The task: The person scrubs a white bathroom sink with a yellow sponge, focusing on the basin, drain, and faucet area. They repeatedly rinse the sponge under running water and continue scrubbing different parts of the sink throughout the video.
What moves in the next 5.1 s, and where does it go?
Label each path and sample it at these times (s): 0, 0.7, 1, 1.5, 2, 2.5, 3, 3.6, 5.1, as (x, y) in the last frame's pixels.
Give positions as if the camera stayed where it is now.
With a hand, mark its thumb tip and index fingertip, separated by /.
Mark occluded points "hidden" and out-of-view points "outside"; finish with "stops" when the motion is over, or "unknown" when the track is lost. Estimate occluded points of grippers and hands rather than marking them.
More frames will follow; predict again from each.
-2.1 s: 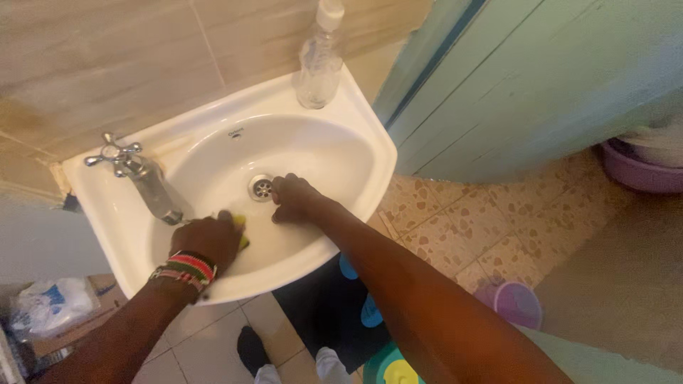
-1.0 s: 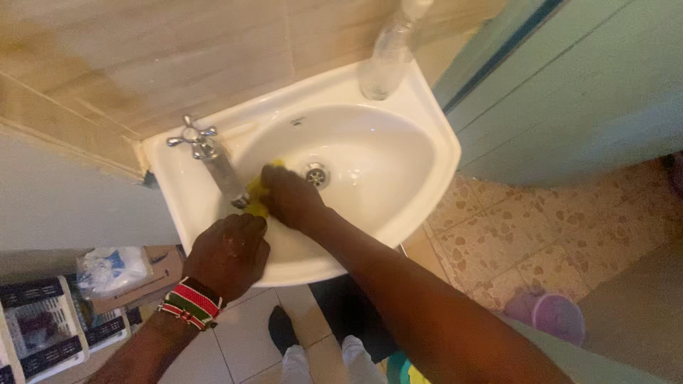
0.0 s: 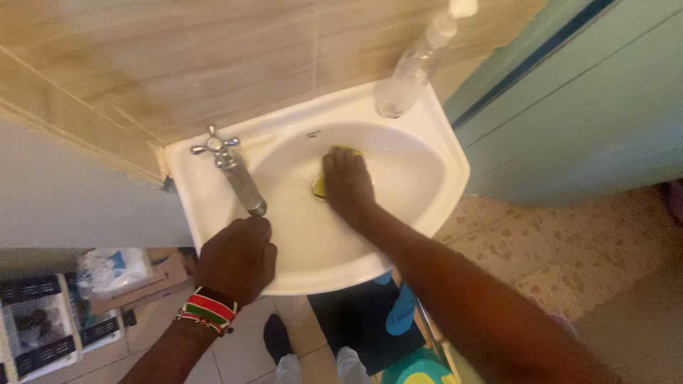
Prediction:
yellow sponge with green scouring side: (332, 171) (286, 187) (265, 170) (255, 147) (258, 134) (267, 137) (254, 132) (255, 135) (258, 144)
right hand: (329, 172)/(330, 162) (258, 206)/(268, 197) (270, 167)/(271, 152) (257, 160)/(250, 143) (246, 152)/(250, 152) (249, 148)/(255, 151) (244, 153)/(244, 154) (245, 148)/(247, 151) (251, 154)/(252, 158)

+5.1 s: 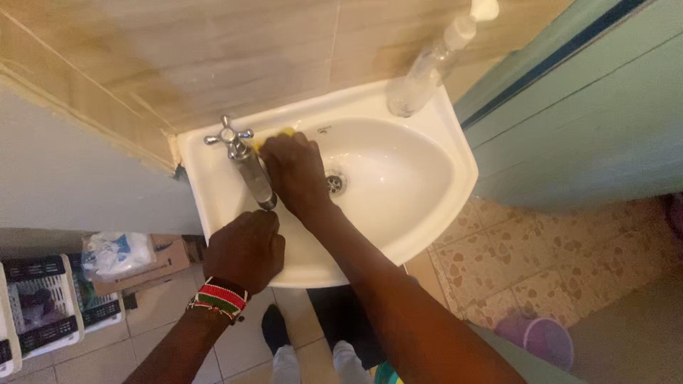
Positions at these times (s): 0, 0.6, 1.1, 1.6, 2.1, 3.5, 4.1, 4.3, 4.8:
yellow sponge with green scouring side: (273, 140) (274, 132) (278, 142) (285, 159) (294, 127) (293, 133) (272, 167) (287, 141) (276, 175)
right hand: (267, 149)/(267, 154) (263, 145)/(263, 151) (270, 153)/(269, 154) (281, 141)/(282, 143) (281, 139)/(278, 139) (285, 139)/(282, 140) (277, 156)/(275, 159) (282, 145)/(281, 147) (276, 175)/(279, 171)

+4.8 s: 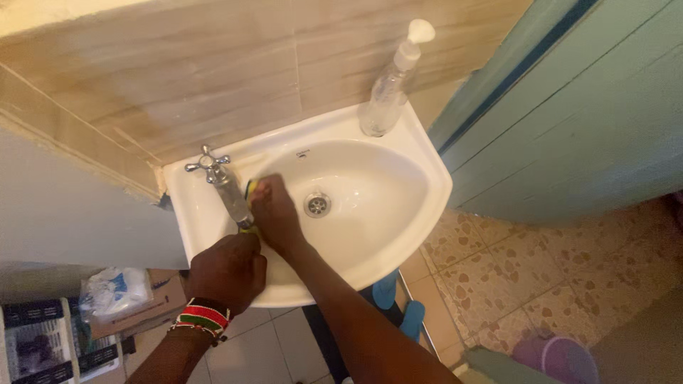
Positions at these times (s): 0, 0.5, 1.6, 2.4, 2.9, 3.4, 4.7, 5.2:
yellow sponge with green scouring side: (253, 194) (262, 216) (272, 224) (267, 268) (297, 205) (260, 234) (253, 266) hidden
left hand: (257, 255)/(253, 253) (258, 252)/(251, 256) (267, 248)/(259, 233) (255, 255)/(262, 246) (233, 246)/(232, 242) (229, 231)/(229, 239) (233, 226)/(222, 228) (216, 220)/(212, 215)
right hand: (253, 194)/(256, 190) (269, 233)/(267, 217) (286, 235)/(279, 223) (272, 249)/(274, 232) (286, 220)/(286, 193) (260, 216)/(259, 217) (252, 251)/(246, 247) (223, 217)/(228, 204)

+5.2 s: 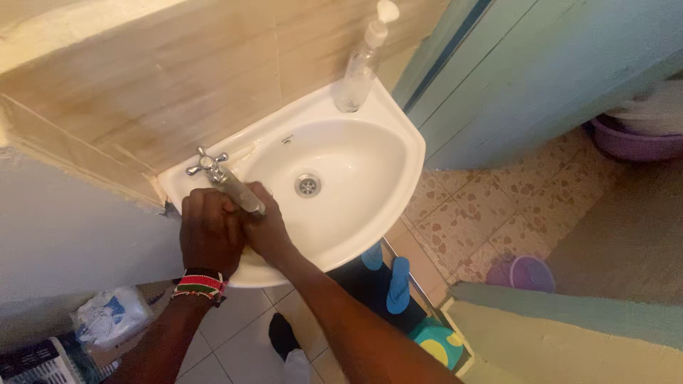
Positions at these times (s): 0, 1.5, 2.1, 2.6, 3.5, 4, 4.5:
yellow sponge with green scouring side: hidden (334, 158) (348, 160) (347, 194) (353, 153) (324, 166) (327, 163)
left hand: (231, 210)/(227, 206) (234, 210)/(231, 214) (240, 213)/(236, 214) (240, 212)/(234, 213) (244, 212)/(241, 212) stops
right hand: (235, 207)/(236, 195) (335, 172)/(335, 160) (338, 178)/(342, 161) (339, 204)/(340, 188) (353, 178)/(350, 159) (333, 184)/(319, 170) (328, 184)/(321, 174)

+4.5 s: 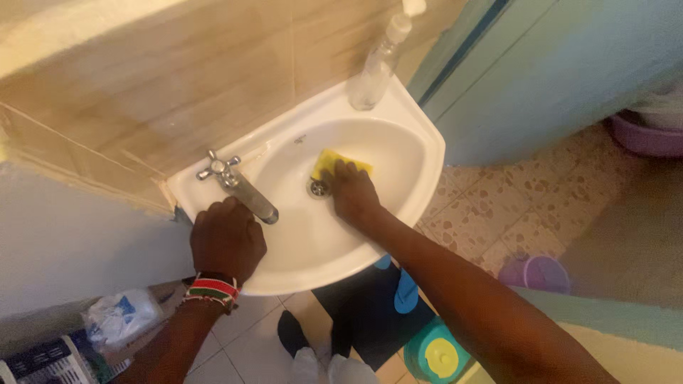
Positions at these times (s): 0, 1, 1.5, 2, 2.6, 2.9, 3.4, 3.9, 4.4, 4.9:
yellow sponge with green scouring side: (335, 165) (289, 194) (291, 248) (350, 193) (352, 207) (323, 173) (259, 234) (257, 200) (247, 164) (245, 202)
left hand: (252, 220)/(249, 219) (246, 219)/(243, 224) (282, 249)/(289, 247) (279, 230)/(274, 226) (282, 250)/(276, 252) (292, 261)/(284, 268) (274, 251)/(273, 240) (267, 245)/(267, 256) (272, 264)/(263, 257) (262, 254)/(264, 256)
right hand: (337, 187)/(329, 177) (276, 227)/(270, 208) (296, 260)/(297, 248) (345, 215)/(343, 200) (362, 215)/(363, 208) (326, 204)/(326, 188) (268, 261)/(271, 247) (252, 220)/(253, 213) (243, 180)/(243, 176) (248, 207)/(244, 198)

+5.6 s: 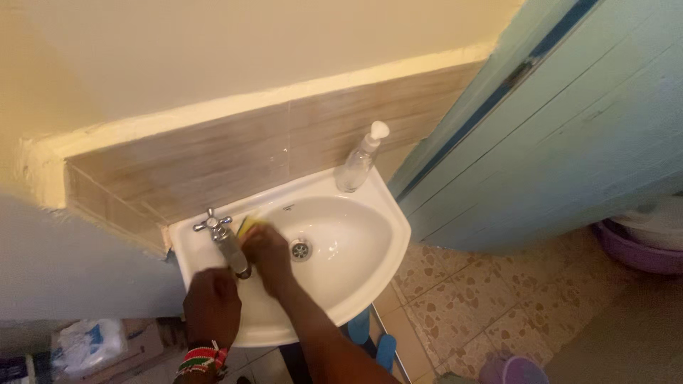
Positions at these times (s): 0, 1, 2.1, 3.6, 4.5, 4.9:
yellow sponge with green scouring side: (249, 229) (304, 301) (262, 242) (255, 256) (328, 206) hidden
left hand: (228, 278)/(226, 277) (244, 285)/(244, 283) (244, 286)/(236, 260) (239, 278)/(244, 281) (256, 291)/(252, 288) (243, 288)/(244, 281)
right hand: (248, 240)/(246, 236) (311, 309)/(317, 301) (260, 241)/(259, 242) (237, 267)/(237, 260) (314, 215)/(325, 212) (243, 277)/(248, 267)

